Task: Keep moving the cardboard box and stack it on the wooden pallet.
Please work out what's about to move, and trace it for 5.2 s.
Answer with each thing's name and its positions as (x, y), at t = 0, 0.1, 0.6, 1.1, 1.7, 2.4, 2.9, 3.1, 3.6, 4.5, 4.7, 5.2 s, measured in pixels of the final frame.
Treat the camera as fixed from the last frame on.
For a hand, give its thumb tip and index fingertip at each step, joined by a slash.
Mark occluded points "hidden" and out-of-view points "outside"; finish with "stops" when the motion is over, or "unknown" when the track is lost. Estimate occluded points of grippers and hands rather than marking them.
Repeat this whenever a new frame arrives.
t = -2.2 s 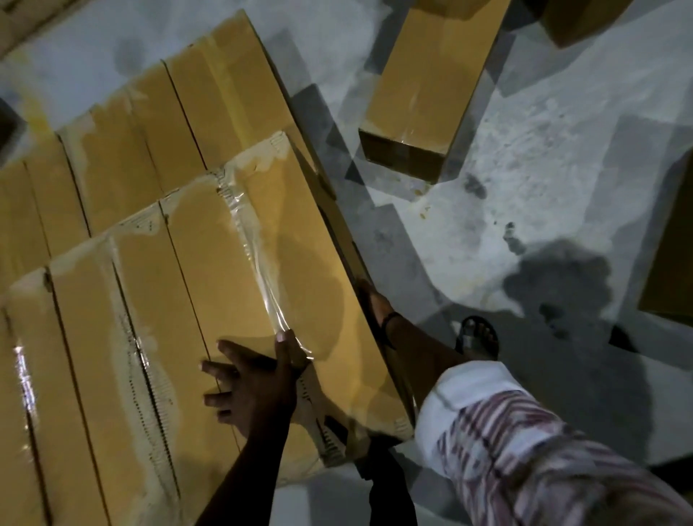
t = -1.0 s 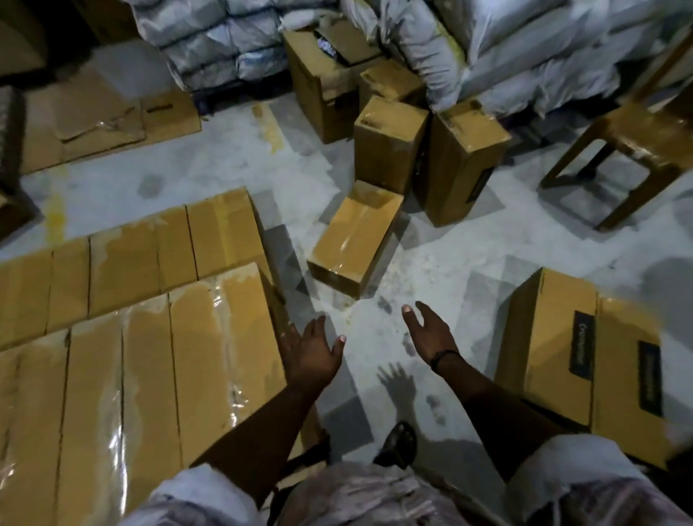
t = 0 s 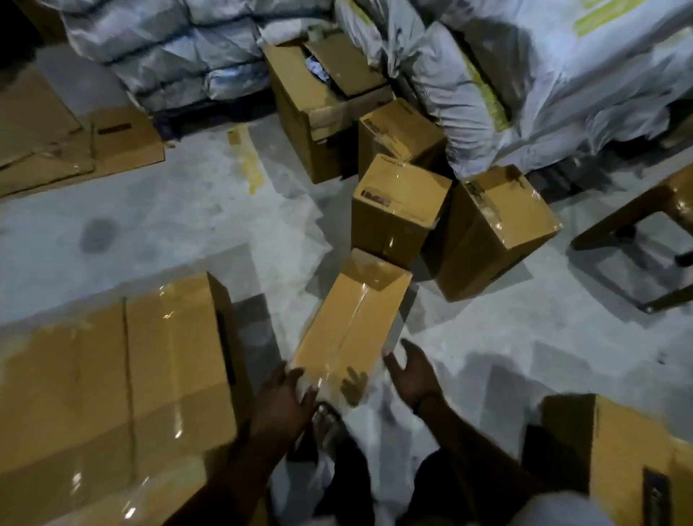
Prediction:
long taped cardboard box: (351, 323) (351, 323) (357, 324) (331, 311) (191, 225) (30, 276) (38, 314) (72, 311) (145, 287) (142, 335) (139, 360) (145, 364)
left hand: (318, 381)/(304, 372) (319, 354)/(308, 349) (345, 316)/(328, 294) (330, 304)/(301, 284) (177, 206)/(97, 221) outside outside outside/(7, 299) (96, 217)/(132, 247) (139, 274)/(130, 302) (153, 275)/(158, 305) (120, 236)/(139, 267)
right hand: (385, 351)/(402, 341) (375, 328)/(396, 318) (363, 318)/(386, 309) (333, 288)/(351, 267) (167, 200)/(168, 178) outside outside outside (87, 226)/(52, 262) (71, 298)/(53, 335) (65, 313)/(53, 347) (77, 259)/(62, 303)

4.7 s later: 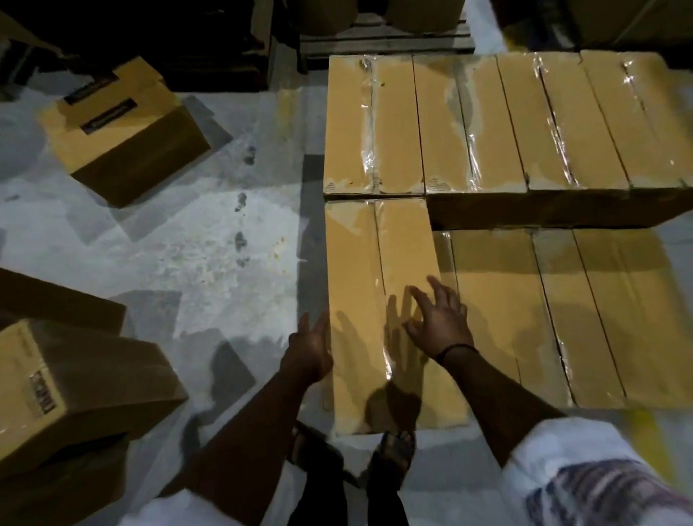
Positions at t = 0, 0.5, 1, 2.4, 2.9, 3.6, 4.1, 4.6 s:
long taped cardboard box: (390, 309) (387, 305) (377, 294) (375, 301) (376, 282) stops
left hand: (324, 352)/(324, 310) (367, 444)/(348, 382) (332, 438)/(337, 390) (313, 493)/(324, 468) outside outside outside outside
right hand: (407, 322)/(413, 286) (427, 430)/(436, 365) (427, 435)/(413, 391) (391, 487)/(397, 440) outside/(318, 506) (178, 505)/(173, 470) (67, 507)/(67, 479) outside

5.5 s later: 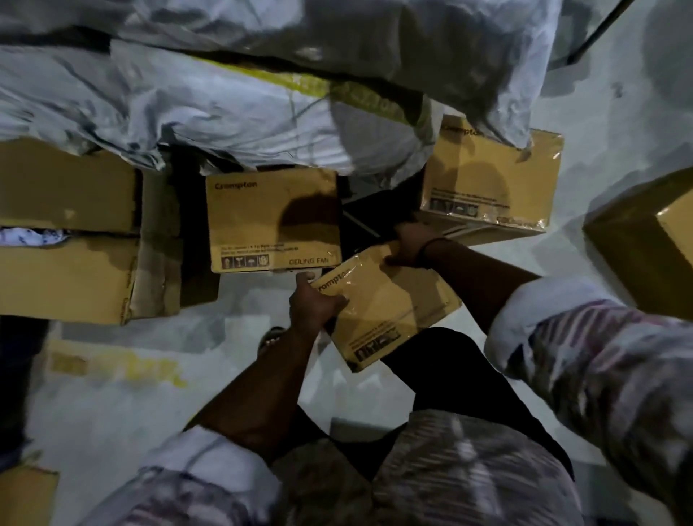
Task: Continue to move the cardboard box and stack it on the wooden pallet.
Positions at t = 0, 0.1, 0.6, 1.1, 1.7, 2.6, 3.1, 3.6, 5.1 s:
Crompton ceiling fan cardboard box: (384, 304) (383, 306) (397, 361) (411, 490) outside outside outside outside outside
left hand: (350, 297)/(317, 278) (352, 298)/(322, 281) (350, 373)/(335, 322) outside outside outside outside outside outside
right hand: (384, 262)/(394, 236) (378, 270)/(388, 243) (384, 374)/(424, 323) outside outside outside outside outside outside

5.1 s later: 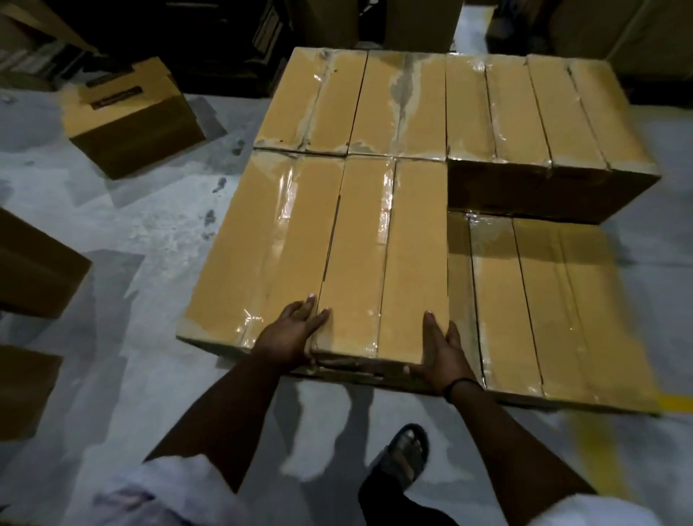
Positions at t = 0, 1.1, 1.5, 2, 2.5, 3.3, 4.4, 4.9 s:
left hand: (312, 359)/(327, 303) outside/(297, 481) outside outside outside unknown
right hand: (407, 370)/(431, 311) (390, 484)/(416, 428) outside outside unknown

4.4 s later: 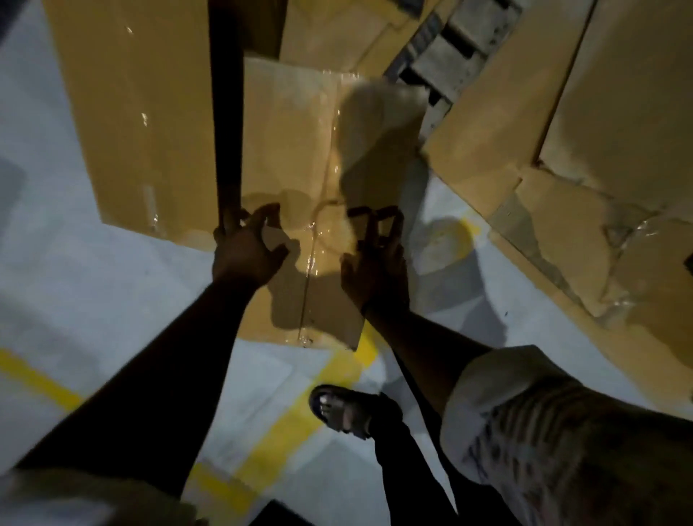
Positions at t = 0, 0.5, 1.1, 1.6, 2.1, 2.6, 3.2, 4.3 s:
taped cardboard box with scuffed corner: (323, 206) (315, 225) (280, 316) hidden hidden hidden outside outside

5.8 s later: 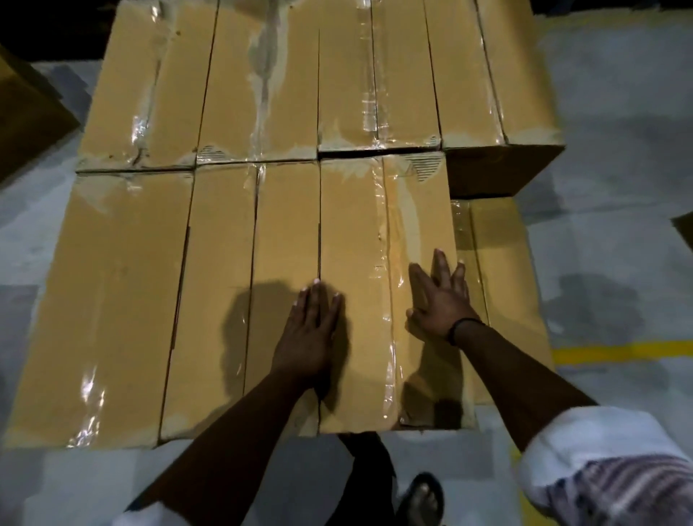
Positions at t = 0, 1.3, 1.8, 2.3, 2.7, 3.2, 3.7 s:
taped cardboard box with scuffed corner: (390, 287) (390, 286) (388, 284) (388, 288) (397, 275) stops
left hand: (343, 343)/(333, 290) (331, 418)/(332, 363) (324, 423)/(337, 357) (329, 437)/(340, 362) (414, 491)/(400, 445) outside outside
right hand: (411, 312)/(415, 262) (453, 423)/(454, 377) (460, 421)/(455, 375) (460, 452)/(459, 399) outside/(512, 483) outside outside

